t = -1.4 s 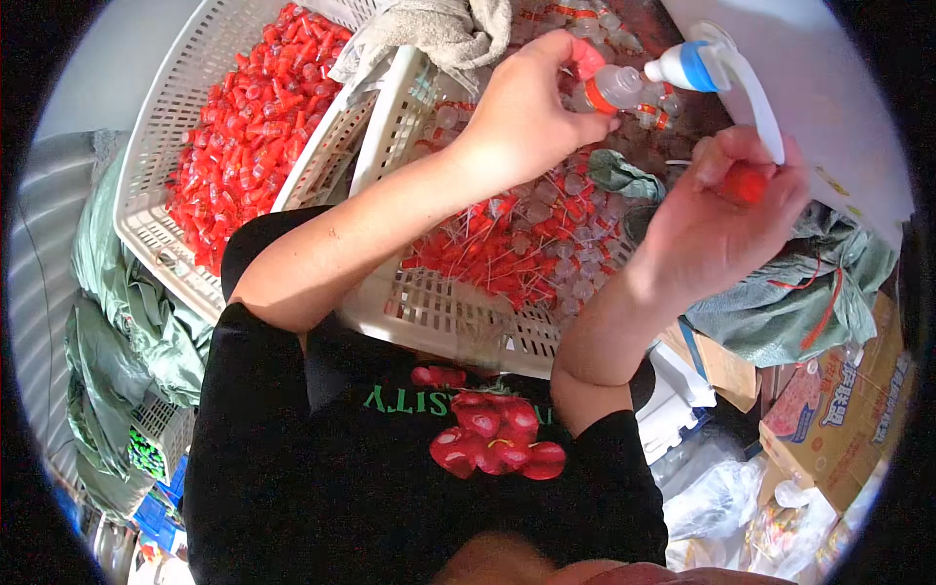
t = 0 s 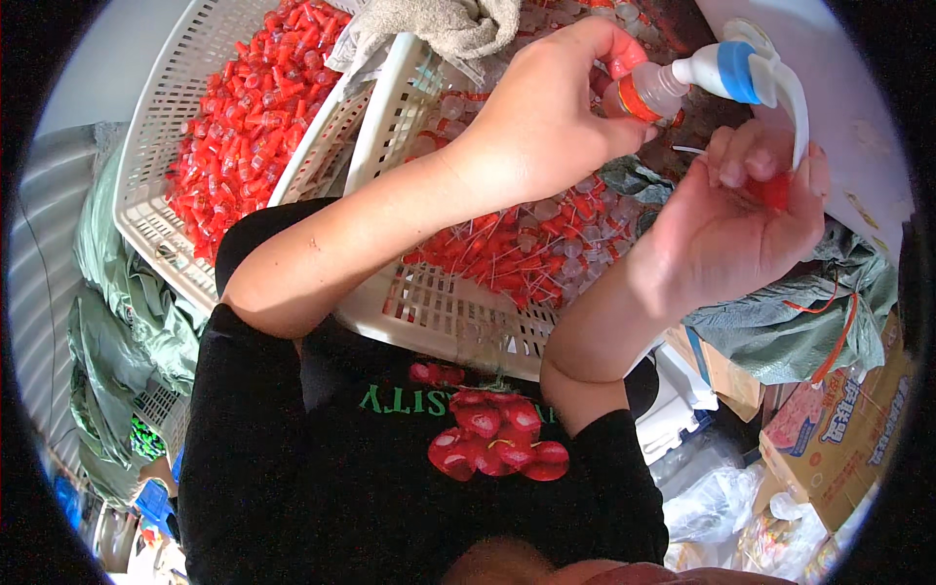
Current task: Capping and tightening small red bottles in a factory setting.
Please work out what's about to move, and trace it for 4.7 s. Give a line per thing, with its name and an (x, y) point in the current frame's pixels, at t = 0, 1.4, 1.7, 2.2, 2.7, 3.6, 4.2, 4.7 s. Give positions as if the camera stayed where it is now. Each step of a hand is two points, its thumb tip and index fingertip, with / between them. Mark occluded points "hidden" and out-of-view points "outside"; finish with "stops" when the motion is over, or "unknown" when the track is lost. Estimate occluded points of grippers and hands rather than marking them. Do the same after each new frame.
small clear bottle with red label: (645, 92) (617, 96) (577, 364) (529, 464) (542, 469) (554, 424) (545, 435) (533, 482)
red cap with white stem: (769, 189) (765, 226) (725, 434) (587, 533) (575, 525) (588, 482) (592, 439) (573, 535)
left hand: (644, 129)/(632, 83) (617, 140)/(619, 83) (578, 402)/(611, 341) (539, 486)/(568, 449) (556, 485)/(592, 461) (553, 436)/(562, 418) (561, 457)/(549, 442) (560, 495)/(553, 489)
right hand: (811, 173)/(792, 165) (820, 229)/(813, 194) (789, 466)/(807, 445) (617, 541)/(619, 533) (576, 524)/(553, 506) (594, 474)/(588, 474) (564, 424)/(563, 425) (549, 530)/(577, 530)

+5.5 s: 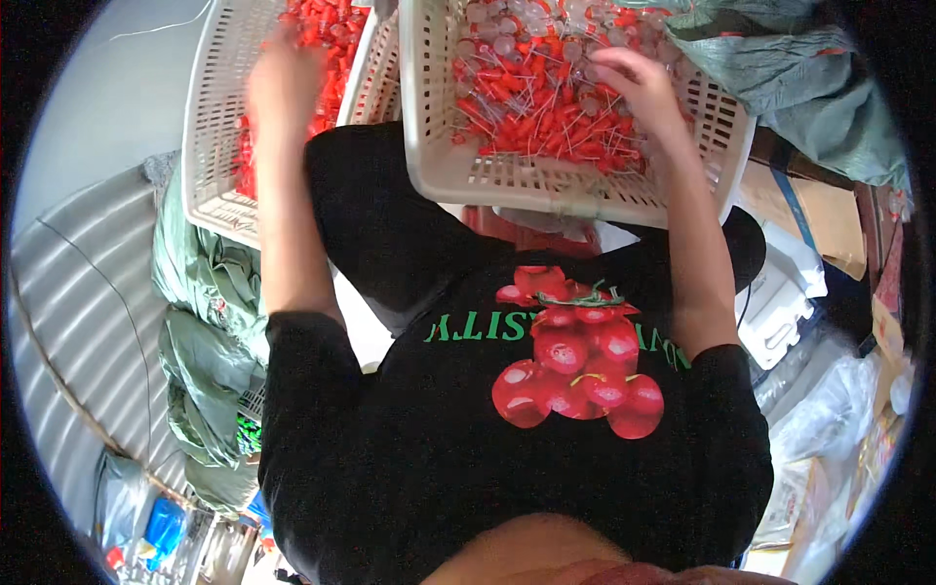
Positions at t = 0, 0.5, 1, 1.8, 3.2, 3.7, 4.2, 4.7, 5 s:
small clear bottle with red label: hidden hidden hidden outside outside outside outside (653, 22) (659, 153)
red cap with white stem: hidden hidden hidden (678, 0) hidden hidden outside hidden (767, 165)
left hand: (318, 47)/(296, 28) (504, 48)/(503, 46) (514, 70)/(511, 58) outside outside unknown
right hand: (598, 71)/(593, 57) (572, 99)/(566, 96) (558, 117)/(563, 114) outside unknown

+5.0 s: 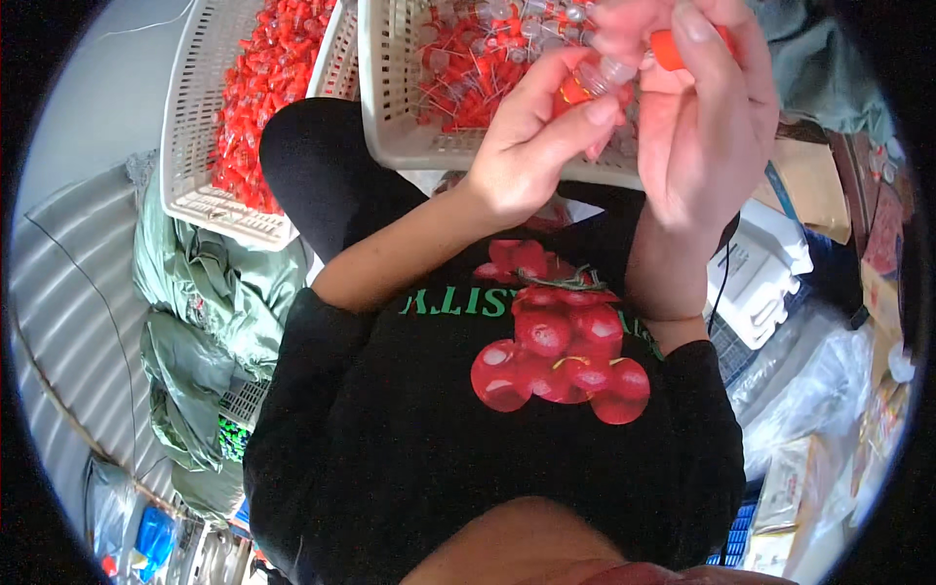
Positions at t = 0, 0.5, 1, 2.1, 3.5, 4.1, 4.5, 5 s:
small clear bottle with red label: (592, 85) (632, 188) (584, 134) (209, 133) hidden hidden hidden hidden
red cap with white stem: (682, 48) (692, 156) (642, 73) (211, 106) hidden hidden hidden hidden
red cap with white stem: hidden hidden hidden hidden (592, 72) outside hidden hidden
left hand: (606, 105)/(613, 55) (630, 225)/(670, 229) (604, 121)/(622, 152) (224, 125)/(207, 126) (526, 17)/outside outside outside outside
right hand: (670, 16)/outside (685, 125)/(646, 82) (687, 49)/outside (616, 31)/outside (584, 89)/(580, 71) outside unknown

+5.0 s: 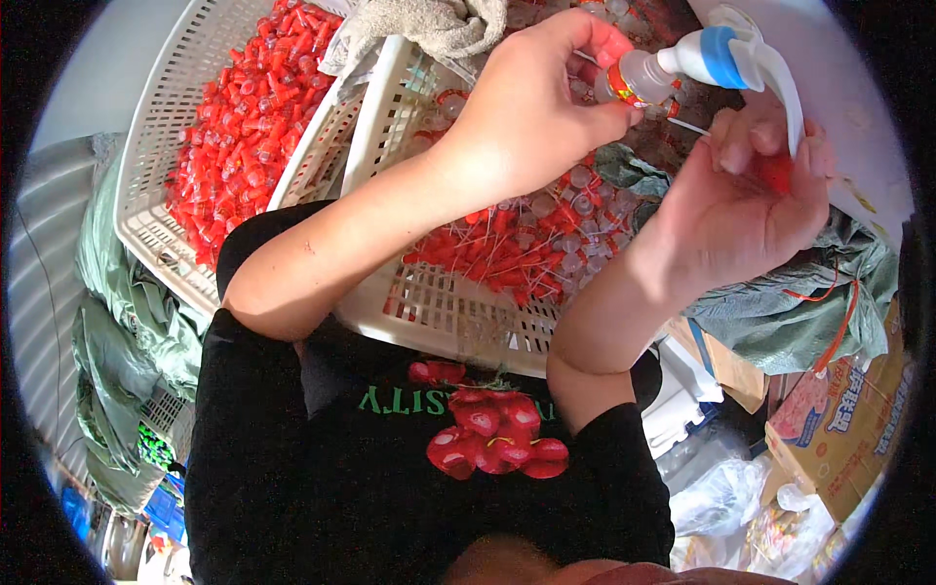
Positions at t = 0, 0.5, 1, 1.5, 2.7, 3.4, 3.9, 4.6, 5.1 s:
small clear bottle with red label: (633, 80) (635, 84) (633, 81) (616, 176) (570, 379) (583, 471) (234, 218) hidden hidden
red cap with white stem: (772, 171) (759, 173) (759, 172) (767, 305) (615, 428) (634, 485) (266, 200) hidden hidden
left hand: (636, 119)/(637, 62) (625, 109)/(643, 74) (615, 105)/(614, 60) (595, 190)/(610, 137) (592, 393)/(608, 373) (582, 506)/(609, 471) (328, 223)/(319, 208) (467, 162)/(466, 157) (460, 170)/(460, 158)
right hand: (819, 156)/(796, 141) (804, 156)/(782, 146) (804, 157)/(782, 147) (822, 300)/(825, 270) (630, 433)/(632, 376) (618, 479)/(678, 479) (656, 378)/(675, 335) (496, 203)/(500, 196) (493, 205)/(487, 191)

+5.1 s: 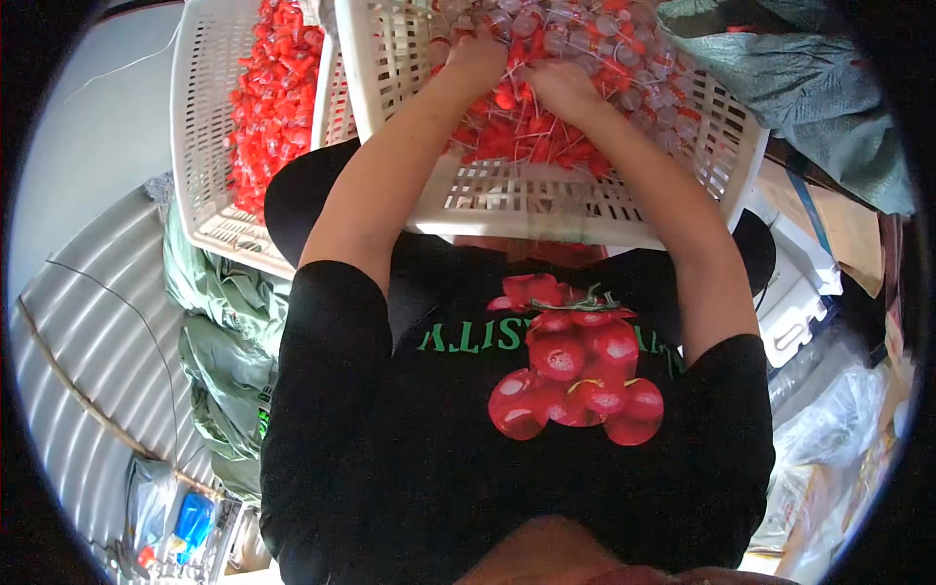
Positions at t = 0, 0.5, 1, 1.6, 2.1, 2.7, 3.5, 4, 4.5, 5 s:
small clear bottle with red label: hidden (538, 55) outside outside outside outside outside outside (600, 240) (605, 329)
red cap with white stem: hidden (587, 60) (623, 39) outside hidden hidden hidden hidden (803, 399) (631, 534)
left hand: (489, 66)/(485, 57) (539, 67)/(536, 33) outside outside outside outside outside outside (608, 289)/(631, 180) (615, 364)/(638, 279)
right hand: (534, 87)/(524, 76) (607, 81)/(600, 52) (621, 82)/(617, 29) unknown

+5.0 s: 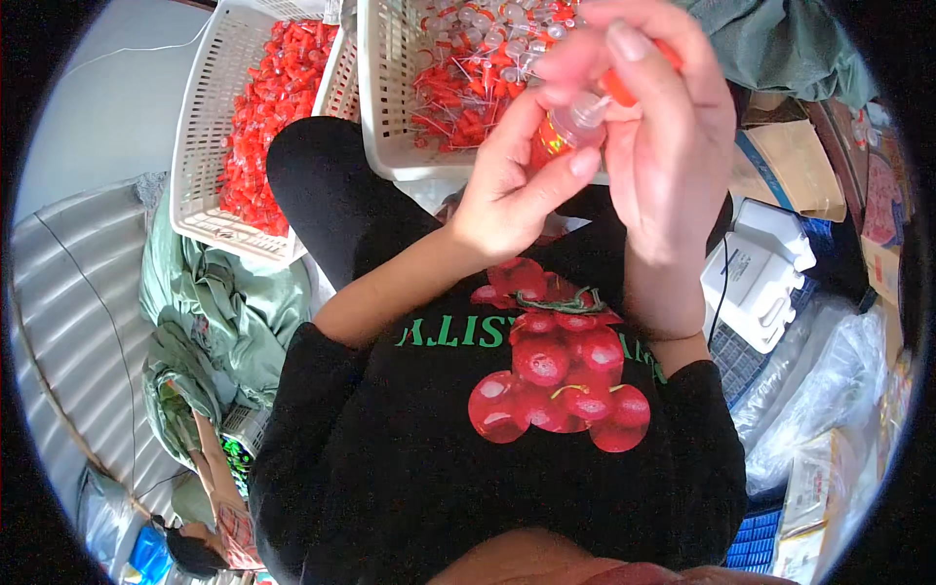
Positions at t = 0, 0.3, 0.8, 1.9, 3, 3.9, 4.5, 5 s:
small clear bottle with red label: (569, 132) (579, 124) (579, 109) (571, 83) hidden hidden hidden hidden
red cap with white stem: (638, 75) (630, 88) (591, 55) (599, 43) hidden hidden hidden hidden
left hand: (587, 153)/(584, 92) (615, 144)/(624, 83) (626, 132)/(625, 91) (607, 119)/(599, 88) (451, 46)/(459, 36) (526, 101)/(520, 98) (505, 117)/(505, 119) (502, 17)/(504, 6)
right hand: (716, 99)/(710, 73) (617, 53)/(567, 36) (625, 57)/(558, 37) (607, 49)/(611, 0) (488, 90)/(485, 79) (532, 61)/(534, 56) (561, 64)/(559, 53) (543, 92)/(545, 85)

